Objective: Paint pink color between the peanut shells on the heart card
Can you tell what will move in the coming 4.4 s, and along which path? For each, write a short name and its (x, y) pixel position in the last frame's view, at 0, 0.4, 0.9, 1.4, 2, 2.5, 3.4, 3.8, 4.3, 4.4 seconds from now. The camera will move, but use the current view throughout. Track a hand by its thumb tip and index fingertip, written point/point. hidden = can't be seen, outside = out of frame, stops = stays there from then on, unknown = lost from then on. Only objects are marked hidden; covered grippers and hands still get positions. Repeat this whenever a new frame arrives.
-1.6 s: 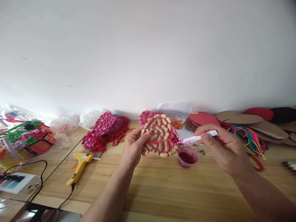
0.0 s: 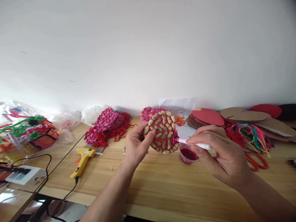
white paint marker with pink tip: (194, 144) (191, 145) (192, 148) (199, 140) (201, 139) (203, 140) (200, 143) (198, 145) (194, 145) (193, 146)
right hand: (193, 146)/(190, 146) (191, 148)/(187, 147) (191, 149)/(187, 148) (200, 142)/(197, 140) (203, 141)/(200, 138) (204, 142)/(201, 139) (200, 145)/(197, 143) (197, 147)/(195, 145) (192, 146)/(190, 145) (191, 147)/(189, 146)

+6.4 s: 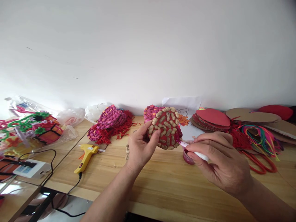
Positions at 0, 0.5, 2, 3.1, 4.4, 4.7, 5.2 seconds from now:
peanut shell heart card: (165, 128) hidden (167, 128) (169, 129) (164, 122) (165, 121) (166, 122)
white paint marker with pink tip: (194, 151) (193, 151) (207, 145) (209, 142) (195, 147) (197, 146) (206, 141)
right hand: (190, 150)/(188, 150) (189, 151)/(188, 150) (205, 145)/(203, 144) (208, 143)/(206, 142) (193, 145)/(192, 149) (195, 144)/(194, 148) (205, 139)/(204, 141)

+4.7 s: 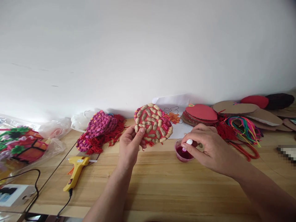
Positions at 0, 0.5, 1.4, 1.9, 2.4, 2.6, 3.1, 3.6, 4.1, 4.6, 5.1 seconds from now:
peanut shell heart card: (154, 124) (155, 125) (157, 128) stops
white paint marker with pink tip: (187, 146) (194, 140) (200, 137) (197, 139) (196, 143) (195, 143) (194, 144) (195, 142) (194, 141) (193, 143) (192, 146)
left hand: (145, 129)/(144, 129) (146, 130)/(145, 130) (148, 131)/(147, 130) (148, 132)/(147, 131) (150, 133)/(148, 131) (151, 133)/(149, 132) (151, 133)/(149, 132) (150, 133)/(149, 133) (152, 133)/(149, 131) stops
right hand: (185, 144)/(184, 148) (193, 138)/(192, 140) (202, 138)/(198, 135) (198, 141)/(194, 139) (196, 144)/(193, 144) (194, 143)/(191, 143) (195, 143)/(193, 143) (195, 142)/(192, 142) (195, 142)/(192, 141) (194, 143)/(191, 143) (193, 145)/(189, 144)

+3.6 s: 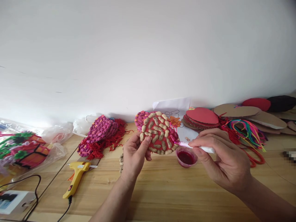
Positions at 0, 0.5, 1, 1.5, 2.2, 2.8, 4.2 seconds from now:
white paint marker with pink tip: (196, 147) (194, 146) (194, 148) (192, 151) (193, 151) (195, 150) (198, 139)
right hand: (196, 147)/(192, 147) (195, 147)/(192, 146) (194, 148)/(191, 148) (194, 150)/(190, 149) (193, 151)/(189, 150) (198, 151)/(194, 148) (206, 137)/(201, 136)

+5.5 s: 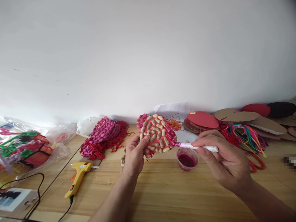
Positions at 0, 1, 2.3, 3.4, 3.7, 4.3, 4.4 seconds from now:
white paint marker with pink tip: (197, 147) (194, 146) (193, 148) (190, 155) (190, 154) (203, 138) (201, 138)
right hand: (199, 150)/(195, 145) (196, 149)/(192, 144) (196, 151)/(192, 147) (189, 153)/(189, 156) (188, 152)/(189, 155) (212, 133)/(204, 133) (210, 133)/(203, 134)

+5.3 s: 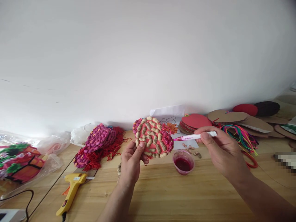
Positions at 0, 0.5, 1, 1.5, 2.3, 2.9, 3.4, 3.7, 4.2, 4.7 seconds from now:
right hand: (202, 135)/(196, 134) (200, 139)/(195, 138) (199, 139)/(194, 139) (198, 141)/(194, 139) (203, 135)/(197, 135) (203, 137)/(198, 137) (201, 138)/(196, 137) (203, 139)/(197, 137) (202, 142)/(196, 140) (204, 138)/(198, 136)

